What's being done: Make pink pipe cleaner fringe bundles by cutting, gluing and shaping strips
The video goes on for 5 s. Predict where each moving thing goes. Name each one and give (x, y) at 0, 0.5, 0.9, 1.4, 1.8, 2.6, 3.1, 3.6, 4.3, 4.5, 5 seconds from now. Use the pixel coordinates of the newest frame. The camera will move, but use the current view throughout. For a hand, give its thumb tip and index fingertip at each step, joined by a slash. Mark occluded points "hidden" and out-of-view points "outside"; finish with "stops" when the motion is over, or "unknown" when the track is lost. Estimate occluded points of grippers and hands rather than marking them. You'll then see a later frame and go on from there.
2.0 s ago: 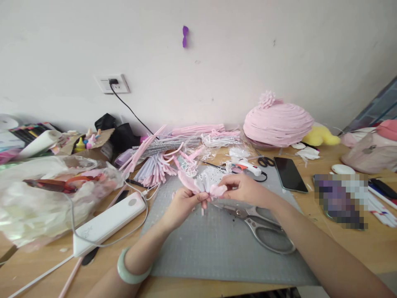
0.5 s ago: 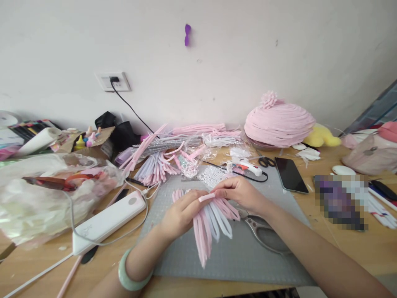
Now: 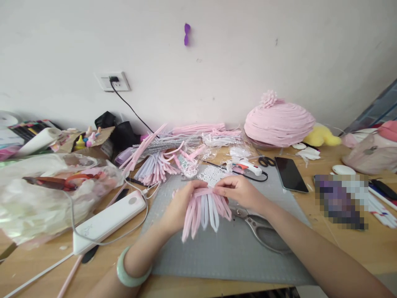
pink and white pipe cleaner fringe bundle: (205, 209) (208, 206) (209, 206) (212, 213) (208, 198) (214, 205) (214, 206) (216, 208) (213, 213) stops
left hand: (203, 203)/(206, 189) (204, 190)/(201, 190) (207, 190)/(200, 193) (212, 200)/(212, 209) (206, 185)/(207, 189) (207, 195)/(204, 198) (207, 197)/(206, 201) (204, 200)/(206, 202) (201, 204)/(200, 207) (203, 200)/(201, 204) (205, 203)/(203, 206)
right hand: (213, 190)/(215, 197) (215, 188)/(219, 195) (214, 189)/(216, 195) (212, 196)/(218, 202) (215, 184)/(216, 189) (216, 188)/(219, 193) (217, 188)/(221, 194) (217, 189)/(222, 195) (213, 194)/(222, 202) stops

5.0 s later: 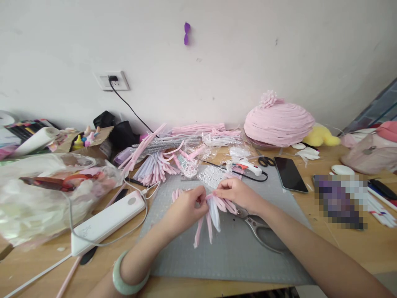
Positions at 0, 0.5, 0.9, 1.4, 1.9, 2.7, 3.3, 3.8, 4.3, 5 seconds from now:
pink and white pipe cleaner fringe bundle: (213, 213) (218, 214) (217, 214) (211, 194) (195, 181) (198, 201) (178, 197) stops
pink and white pipe cleaner fringe bundle: (234, 173) (234, 173) (234, 173) (234, 173) (234, 173) (234, 173) (234, 173) (240, 163) (242, 168) (221, 200)
small white hot glue gun: (251, 167) (251, 167) (251, 167) (251, 167) (248, 165) (234, 166) (248, 154) (251, 150) (248, 154) (242, 160)
left hand: (205, 203)/(203, 207) (213, 206)/(212, 208) (214, 205)/(210, 211) (205, 184)/(208, 190) (188, 175)/(188, 177) (192, 184)/(194, 188) (240, 192)/(238, 188) (237, 173)/(233, 173) (223, 166)/(222, 170) (216, 191)/(216, 196)
right hand: (213, 194)/(222, 199) (216, 192)/(219, 196) (214, 194)/(219, 199) (219, 179)/(219, 185) (250, 170)/(255, 169) (239, 172)/(240, 172) (250, 159)/(250, 161) (253, 152)/(246, 154) unknown

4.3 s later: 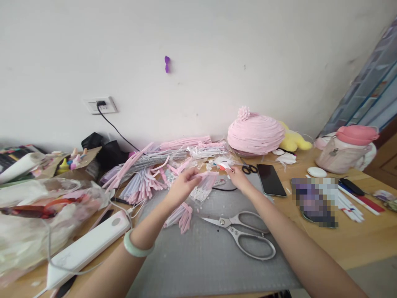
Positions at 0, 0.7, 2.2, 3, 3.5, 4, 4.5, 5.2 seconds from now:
pink and white pipe cleaner fringe bundle: (208, 180) (192, 211) (189, 222) (194, 221) (194, 214) (187, 213) (193, 195) (193, 195)
large silver scissors: (233, 227) (233, 227) (233, 227) (233, 227) (233, 230) (243, 221) (232, 223) (215, 227)
small white hot glue gun: (227, 164) (220, 172) stops
long curved pink pipe cleaner: (163, 166) (163, 166) hidden (181, 177) (175, 195) (155, 189) (142, 188) (133, 205)
left hand: (202, 179)/(202, 182) (196, 203)/(197, 208) (200, 209)/(197, 218) (198, 207)/(201, 202) (190, 197)/(197, 201) (181, 192)/(189, 194) (175, 192)/(175, 188) (161, 188)/(159, 186)

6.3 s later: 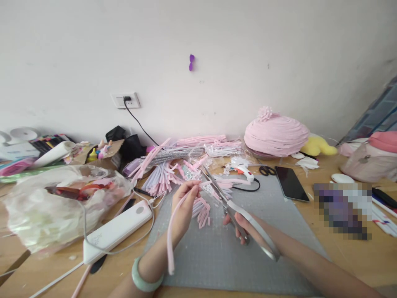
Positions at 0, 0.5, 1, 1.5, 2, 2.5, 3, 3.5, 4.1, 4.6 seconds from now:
pink and white pipe cleaner fringe bundle: (222, 189) (222, 189) (222, 189) (222, 189) (222, 193) (230, 199) (228, 201) (229, 200) (230, 197) (229, 196)
large silver scissors: (234, 209) (229, 212) (244, 216) (243, 232) stops
long curved pink pipe cleaner: (171, 222) (172, 224) (181, 197) (180, 179) (176, 194) stops
left hand: (198, 186)/(200, 184) (202, 188)/(199, 189) (173, 189)/(179, 189) (178, 186)/(187, 183) (218, 192)/(215, 196) (224, 191)/(218, 190) (225, 194)/(218, 191) (221, 192)/(220, 193) (221, 187)/(218, 190) (221, 191)/(219, 188)
right hand: (231, 211)/(228, 229) (221, 213)/(229, 228) (242, 222)/(252, 227) (240, 223)/(255, 230) (226, 188)/(227, 193) (237, 190)/(231, 189) (240, 196)/(224, 190) (232, 193)/(227, 190) (234, 191)/(231, 190) (236, 190)/(232, 189)

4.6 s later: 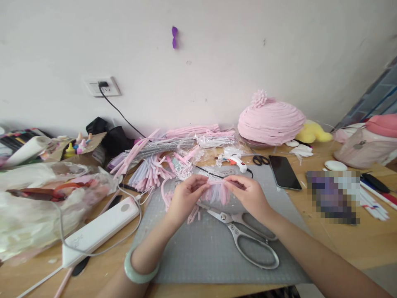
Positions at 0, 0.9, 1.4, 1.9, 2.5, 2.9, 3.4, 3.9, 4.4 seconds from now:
pink and white pipe cleaner fringe bundle: (215, 192) (220, 187) (225, 190) (225, 190) (225, 194) (228, 197) (226, 194) (226, 191) (222, 186)
left hand: (211, 185)/(208, 181) (213, 194)/(215, 190) (220, 202)/(222, 198) (219, 202)/(222, 200) (216, 197)/(217, 194) (219, 196)/(215, 197) (215, 197)/(216, 196) (214, 199)/(216, 198) (209, 194)/(211, 192)
right hand: (226, 183)/(222, 182) (228, 177)/(224, 173) (228, 179)/(224, 178) (230, 178)/(227, 175) (229, 186)/(222, 177) (229, 184)/(228, 176) (229, 182)/(226, 176) (230, 186)/(226, 179) (235, 181)/(234, 175)

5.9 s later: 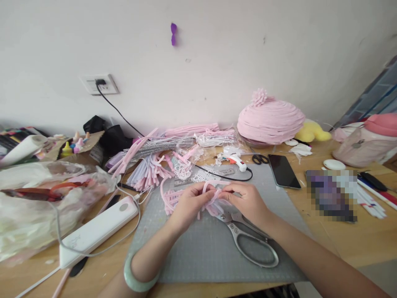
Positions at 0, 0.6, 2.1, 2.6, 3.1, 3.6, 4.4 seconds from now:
pink and white pipe cleaner fringe bundle: (215, 201) (219, 203) (221, 209) (225, 210) (221, 218) (216, 221) (215, 220)
left hand: (219, 191)/(217, 194) (218, 192)/(218, 193) (220, 195)/(218, 195) (222, 198)/(217, 196) (222, 203)/(220, 203) (222, 206)/(219, 206) (221, 205)/(207, 201)
right hand: (219, 194)/(218, 197) (222, 192)/(219, 193) (224, 194)/(221, 194) (223, 194)/(222, 198) (222, 198)/(222, 201) (221, 205)/(221, 203) (218, 206)/(224, 208)

